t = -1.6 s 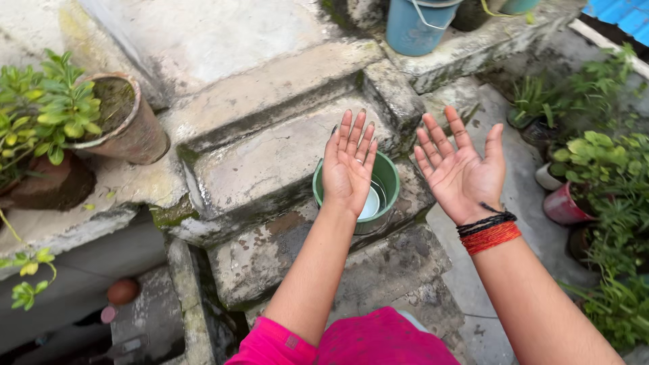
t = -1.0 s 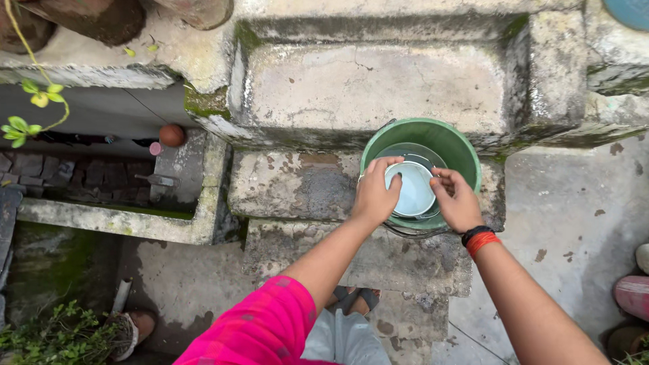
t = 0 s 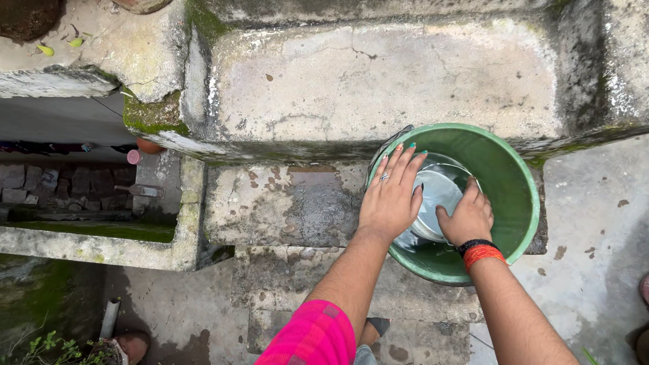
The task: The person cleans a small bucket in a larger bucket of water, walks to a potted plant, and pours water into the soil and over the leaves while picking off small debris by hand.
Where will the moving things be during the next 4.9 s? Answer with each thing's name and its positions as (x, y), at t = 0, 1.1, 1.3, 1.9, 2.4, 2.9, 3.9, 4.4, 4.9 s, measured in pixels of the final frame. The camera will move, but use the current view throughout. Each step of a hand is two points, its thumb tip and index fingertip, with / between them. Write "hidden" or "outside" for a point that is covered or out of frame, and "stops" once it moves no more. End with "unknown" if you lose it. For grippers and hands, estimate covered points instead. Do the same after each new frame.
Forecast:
small white plastic bucket with wire handle: (436, 204) (431, 200) (433, 199) (426, 198) (432, 189) (431, 191) (436, 180) (445, 184) (439, 182)
left hand: (419, 189)/(421, 153) (406, 189)/(421, 157) (409, 186)/(425, 155) (401, 187)/(415, 154) (403, 182)/(415, 149) (400, 179)/(416, 149) (408, 171)/(413, 143) (409, 170)/(413, 144) (412, 167)/(409, 139)
right hand: (437, 210)/(475, 177) (447, 191)/(475, 168) (431, 197)/(472, 184) (433, 208)/(459, 177) (416, 203)/(405, 186) (414, 208)/(403, 195) (436, 185)/(448, 166) (438, 180)/(453, 170) (448, 186)/(464, 199)

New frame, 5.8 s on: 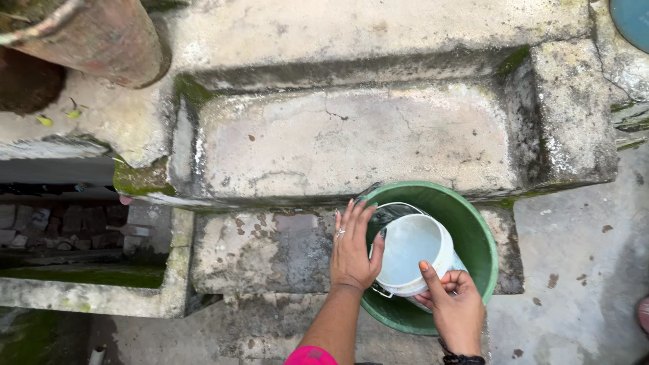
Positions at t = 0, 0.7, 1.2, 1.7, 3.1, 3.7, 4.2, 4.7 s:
small white plastic bucket with wire handle: (414, 255) (447, 273) (477, 325) outside hidden hidden hidden hidden
left hand: (379, 235)/(373, 205) (399, 250)/(386, 220) outside/(515, 324) unknown
right hand: (426, 266)/(437, 283) (473, 291)/(478, 308) (509, 354)/outside outside unknown

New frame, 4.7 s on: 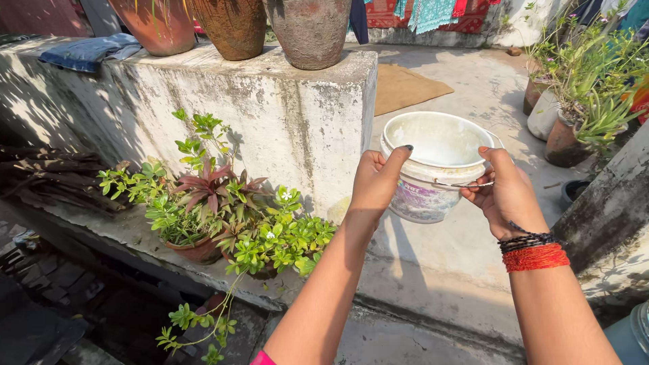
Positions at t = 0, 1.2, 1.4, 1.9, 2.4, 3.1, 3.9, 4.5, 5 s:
small white plastic bucket with wire handle: (434, 164) outside outside outside outside outside outside outside outside
left hand: (406, 148)/(391, 164) outside outside outside outside outside outside outside outside
right hand: (486, 149)/(479, 164) outside outside outside outside outside outside outside outside

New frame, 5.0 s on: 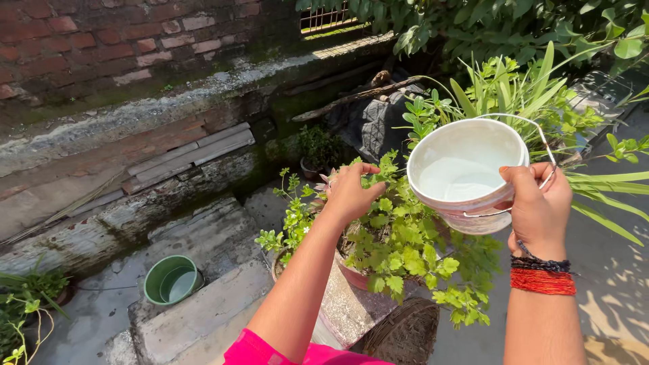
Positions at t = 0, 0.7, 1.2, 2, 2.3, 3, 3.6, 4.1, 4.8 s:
small white plastic bucket with wire handle: (467, 174) (452, 205) (452, 230) (445, 224) (445, 214) (445, 226) (447, 225) (439, 221) (431, 221)
left hand: (382, 187)/(373, 172) (392, 199)/(397, 192) (404, 197)/(413, 191) (393, 204)/(406, 185) (396, 208)/(404, 189) (384, 207)/(402, 187) (381, 195)/(395, 181) (397, 205)/(403, 194) (393, 189)/(392, 177)
right hand: (511, 165)/(521, 177) (495, 214)/(494, 224) (499, 239)/(498, 248) (489, 228)/(492, 238) (487, 219)/(494, 231) (488, 227)/(498, 237) (491, 224)/(499, 236) (477, 219)/(488, 234) (465, 219)/(477, 235)

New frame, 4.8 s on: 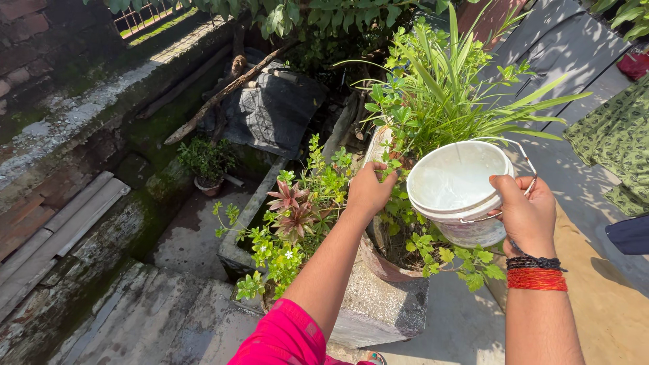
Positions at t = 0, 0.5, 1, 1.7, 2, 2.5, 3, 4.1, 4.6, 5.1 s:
small white plastic bucket with wire handle: (461, 192) (456, 190) (461, 194) (461, 191) (462, 184) (467, 180) (456, 182) (501, 186) (510, 197) (509, 198)
left hand: (392, 179)/(380, 168) (386, 190)/(365, 173) (372, 189)/(358, 167) (389, 193)/(365, 168) (396, 185)/(380, 172) (395, 168)/(381, 162) (376, 183)/(358, 171) (424, 174)/(417, 162) (428, 216)/(426, 199) (429, 207)/(436, 194)
right hand: (495, 176)/(510, 184) (487, 173)/(503, 181) (492, 174)/(508, 181) (490, 171)/(506, 180) (494, 164)/(510, 174) (502, 161)/(518, 171) (489, 161)/(503, 170) (543, 167)/(555, 179) (550, 181)/(563, 190) (548, 183)/(562, 192)

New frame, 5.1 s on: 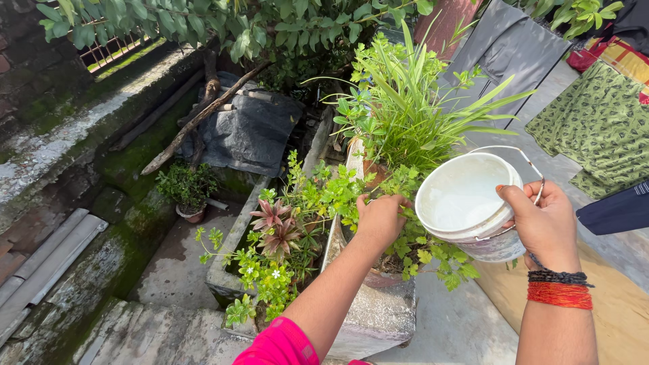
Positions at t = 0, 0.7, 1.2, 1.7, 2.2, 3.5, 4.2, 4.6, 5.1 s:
small white plastic bucket with wire handle: (472, 206) (497, 210) (500, 214) (448, 190) (380, 181) (377, 176) (360, 164) (370, 173) (311, 169)
left hand: (404, 221)/(409, 208) (422, 252)/(429, 239) (437, 198)/(435, 207) (416, 177)/(397, 182) (362, 153)/(344, 164) (364, 157)/(341, 168) (346, 145)/(328, 157) (348, 151)/(331, 163) (286, 150)/(274, 168)
right hand: (503, 188)/(517, 195) (535, 194)/(549, 201) (547, 209)/(557, 218) (511, 185)/(538, 178) (374, 192)/(364, 188) (351, 195)/(354, 198) (400, 151)/(395, 168) (353, 197)/(353, 196) (400, 108)/(402, 133)

